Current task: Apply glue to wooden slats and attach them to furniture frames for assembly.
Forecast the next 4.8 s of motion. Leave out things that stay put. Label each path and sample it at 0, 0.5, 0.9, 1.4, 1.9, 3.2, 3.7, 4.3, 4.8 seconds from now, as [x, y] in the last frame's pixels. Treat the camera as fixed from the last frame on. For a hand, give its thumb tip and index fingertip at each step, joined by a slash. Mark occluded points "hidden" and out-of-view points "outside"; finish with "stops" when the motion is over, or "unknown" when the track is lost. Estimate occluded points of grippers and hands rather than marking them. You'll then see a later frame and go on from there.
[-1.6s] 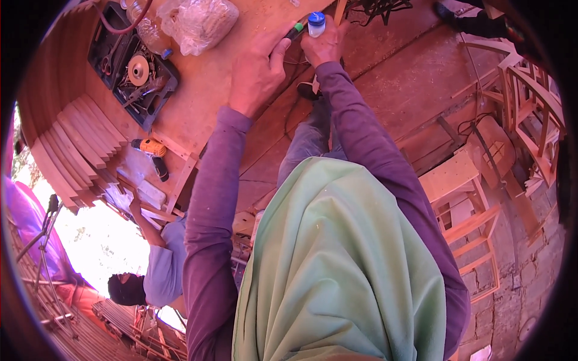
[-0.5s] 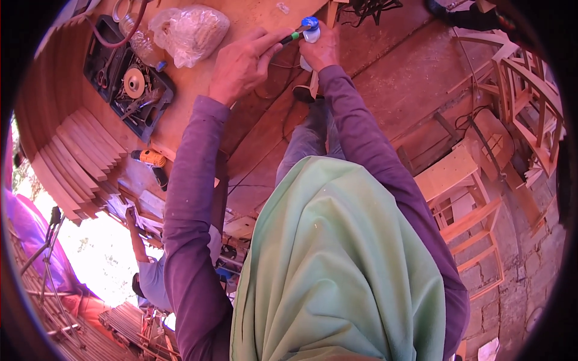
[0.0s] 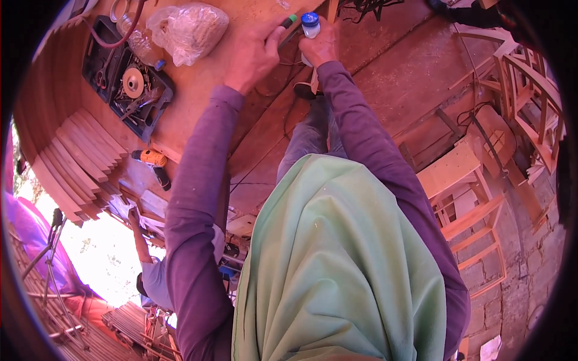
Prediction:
green and black utility knife: [279, 30] [281, 38] [260, 17] [244, 24] stops
plastic glue bottle with blue cap: [311, 32] [308, 30] [305, 33] [307, 30] [310, 26] [342, 137] [311, 176] [300, 251] [279, 279]
curved wooden slat: [331, 20] [328, 20] [327, 21] [330, 18] [329, 18] [352, 121] [330, 161] [335, 192] [287, 241]
left hand: [283, 37]/[291, 22] [277, 44]/[288, 27] [263, 20]/[256, 17] [300, 22]/[287, 15] [312, 30]/[302, 34] [343, 158]/[336, 124] [328, 185]/[307, 171] [303, 254]/[296, 244] [279, 282]/[276, 274]
right hand: [301, 36]/[307, 22] [299, 33]/[307, 22] [298, 35]/[311, 21] [296, 33]/[315, 23] [295, 28]/[314, 22] [330, 136]/[337, 119] [318, 154]/[312, 123] [315, 178]/[309, 184] [289, 244]/[277, 237]

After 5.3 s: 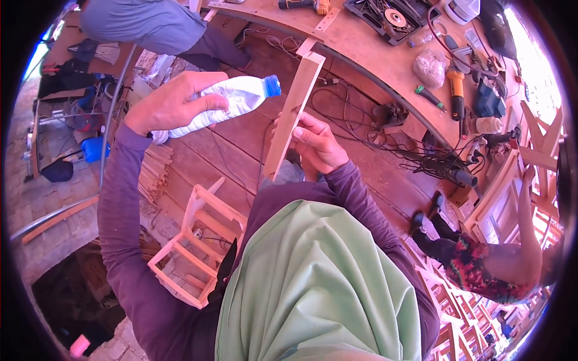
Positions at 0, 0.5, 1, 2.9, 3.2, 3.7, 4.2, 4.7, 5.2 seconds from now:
plastic glue bottle with blue cap: [221, 103] [228, 105] [216, 118] [215, 107] [203, 120] [200, 130] [194, 130] [194, 138] [189, 167]
curved wooden slat: [292, 116] [294, 120] [281, 117] [258, 125] [251, 123] [247, 119] [242, 121] [245, 112] [238, 107]
left hand: [227, 105]/[225, 97] [233, 102]/[233, 102] [222, 118]/[218, 113] [215, 106]/[208, 85] [209, 119]/[201, 110] [203, 130]/[194, 121] [200, 127]/[191, 124] [198, 134]/[188, 131] [191, 167]/[183, 162]
right hand: [298, 127]/[283, 115] [307, 118]/[295, 106] [281, 133]/[272, 114] [259, 146]/[252, 129] [253, 143]/[244, 124] [249, 132]/[241, 113] [245, 135]/[235, 117] [250, 125]/[239, 108] [244, 119]/[232, 105]

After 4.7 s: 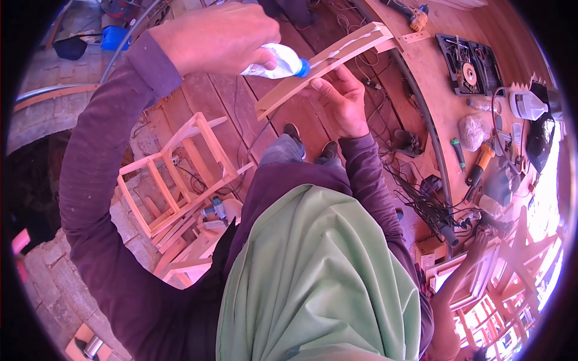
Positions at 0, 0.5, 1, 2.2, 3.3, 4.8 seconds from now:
plastic glue bottle with blue cap: [262, 60] [230, 87] [169, 93] [96, 89] [78, 133] [164, 135]
curved wooden slat: [319, 67] [311, 58] [214, 37] [98, 47] [81, 109] [183, 174]
left hand: [271, 57]/[258, 49] [234, 89]/[225, 78] [171, 90]/[168, 86] [94, 87]/[96, 89] [76, 130]/[79, 136] [162, 135]/[168, 137]
right hand: [317, 81]/[315, 59] [316, 72]/[311, 52] [240, 40]/[232, 28] [112, 42]/[106, 45] [89, 102]/[85, 107] [184, 170]/[186, 169]

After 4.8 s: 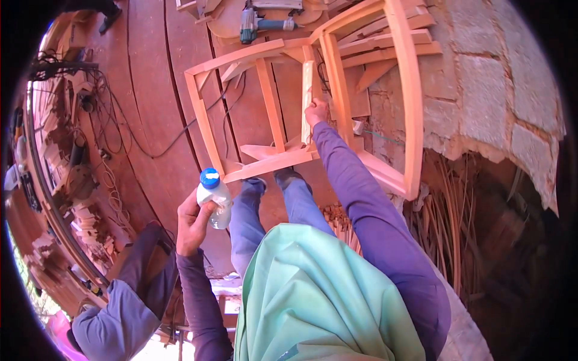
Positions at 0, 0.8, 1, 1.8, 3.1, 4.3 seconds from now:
plastic glue bottle with blue cap: [214, 200] [216, 188] [208, 186] [169, 154] [119, 121] [108, 121]
curved wooden slat: [308, 97] [319, 89] [314, 84] stops
curved wooden slat: [248, 52] [248, 52] [248, 52] [229, 44] [178, 126] [183, 120]
left hand: [213, 204]/[215, 190] [215, 192]/[217, 179] [208, 189]/[210, 178] [166, 155]/[168, 150] [113, 117]/[110, 96] [112, 109]/[108, 96]
right hand: [310, 104]/[308, 103] [327, 95]/[327, 91] [310, 99]/[311, 92] [235, 60]/[231, 46] [186, 146]/[174, 128] [189, 144]/[178, 125]

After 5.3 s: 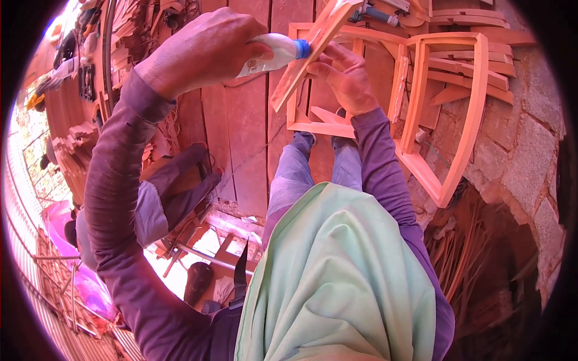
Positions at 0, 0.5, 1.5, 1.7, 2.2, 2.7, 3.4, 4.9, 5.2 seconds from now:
plastic glue bottle with blue cap: [255, 56] [268, 32] [242, 78] [250, 64] [237, 91] [248, 76] [259, 115] [257, 120] [245, 113]
curved wooden slat: [312, 50] [310, 53] [325, 39] [325, 39] [352, 35] [331, 44] [346, 54] [338, 28] [338, 28]
left hand: [264, 47]/[259, 34] [271, 27]/[264, 17] [245, 75]/[240, 61] [252, 61]/[252, 43] [240, 88]/[237, 74] [252, 76]/[249, 60] [255, 114]/[257, 114] [255, 120]/[256, 123] [243, 112]/[245, 114]
right hand: [311, 67]/[305, 47] [310, 70]/[304, 45] [334, 45]/[325, 18] [335, 45]/[326, 19] [367, 39]/[360, 15] [348, 44]/[338, 20] [356, 55]/[349, 47] [320, 47]/[327, 46] [294, 84]/[310, 80]

